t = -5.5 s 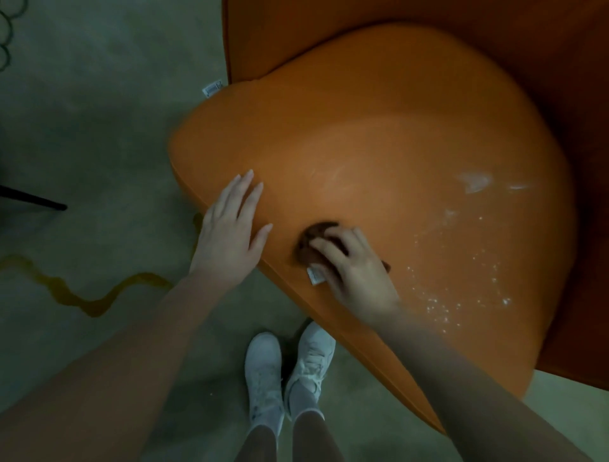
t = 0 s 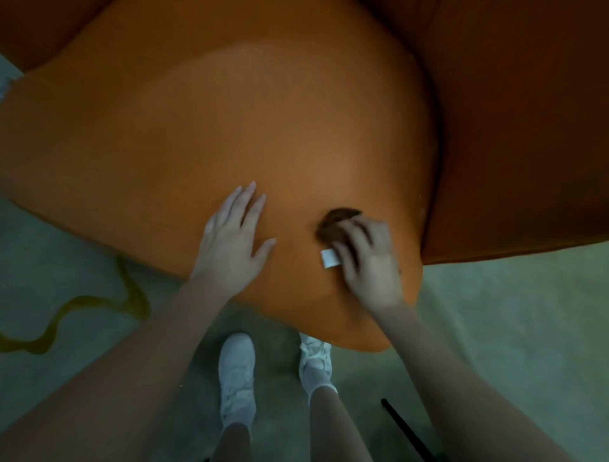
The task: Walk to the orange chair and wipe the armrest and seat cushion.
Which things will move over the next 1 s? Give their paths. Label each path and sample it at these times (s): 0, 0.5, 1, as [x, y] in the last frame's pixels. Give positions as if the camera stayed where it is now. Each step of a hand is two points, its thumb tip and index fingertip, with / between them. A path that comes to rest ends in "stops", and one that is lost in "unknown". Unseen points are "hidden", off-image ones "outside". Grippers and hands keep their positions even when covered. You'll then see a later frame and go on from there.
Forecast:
brown cloth with white tag: hidden [312, 255] [357, 258]

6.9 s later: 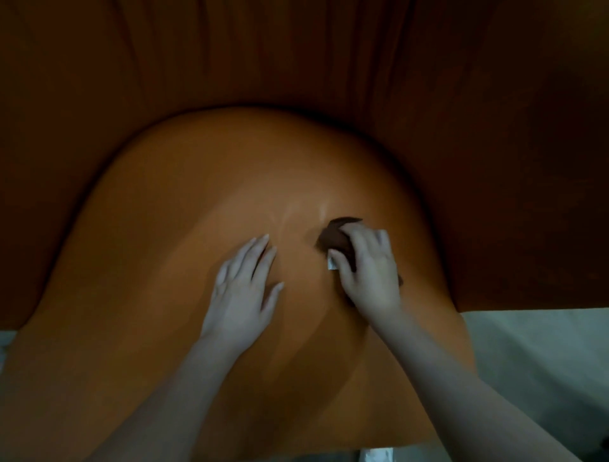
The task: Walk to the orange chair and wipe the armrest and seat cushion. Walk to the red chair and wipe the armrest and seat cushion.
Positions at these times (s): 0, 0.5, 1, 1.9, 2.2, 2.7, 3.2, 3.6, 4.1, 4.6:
brown cloth with white tag: hidden hidden [453, 361] hidden hidden hidden hidden hidden outside outside

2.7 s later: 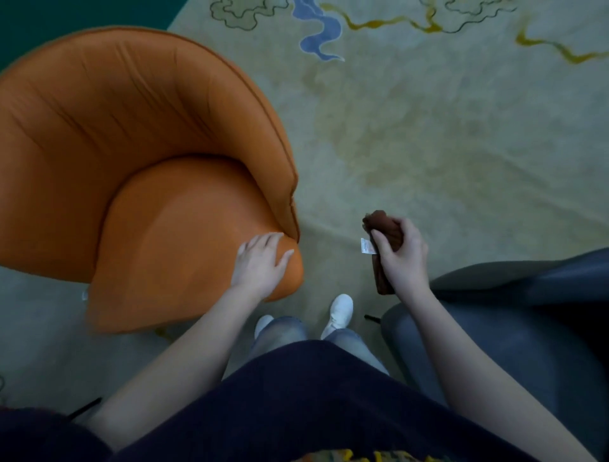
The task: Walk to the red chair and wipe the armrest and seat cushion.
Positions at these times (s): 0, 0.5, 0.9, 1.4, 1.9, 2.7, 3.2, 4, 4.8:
brown cloth with white tag: [383, 240] [494, 207] [520, 158] [494, 50] outside outside outside outside outside
left hand: [289, 247]/[280, 231] [385, 200]/[371, 183] [404, 145]/[390, 133] [390, 49]/[376, 46] [377, 2]/[354, 6] outside outside outside outside
right hand: [376, 232]/[382, 222] [488, 199]/[492, 191] [514, 150]/[522, 143] [487, 42]/[492, 37] outside outside outside outside outside

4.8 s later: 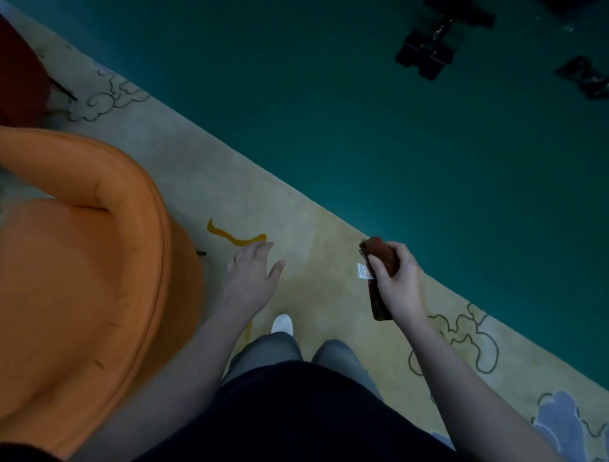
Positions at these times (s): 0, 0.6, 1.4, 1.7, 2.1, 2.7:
brown cloth with white tag: [381, 265] [344, 155] [305, 74] [247, 45] [202, 10] outside
left hand: [281, 257]/[269, 241] [256, 187]/[239, 183] [240, 120]/[224, 124] [184, 83]/[171, 91] [142, 53]/[131, 65] [118, 7]/[105, 21]
right hand: [372, 257]/[379, 247] [334, 152]/[336, 144] [296, 73]/[295, 66] [238, 44]/[238, 38] [193, 11]/[191, 3] outside

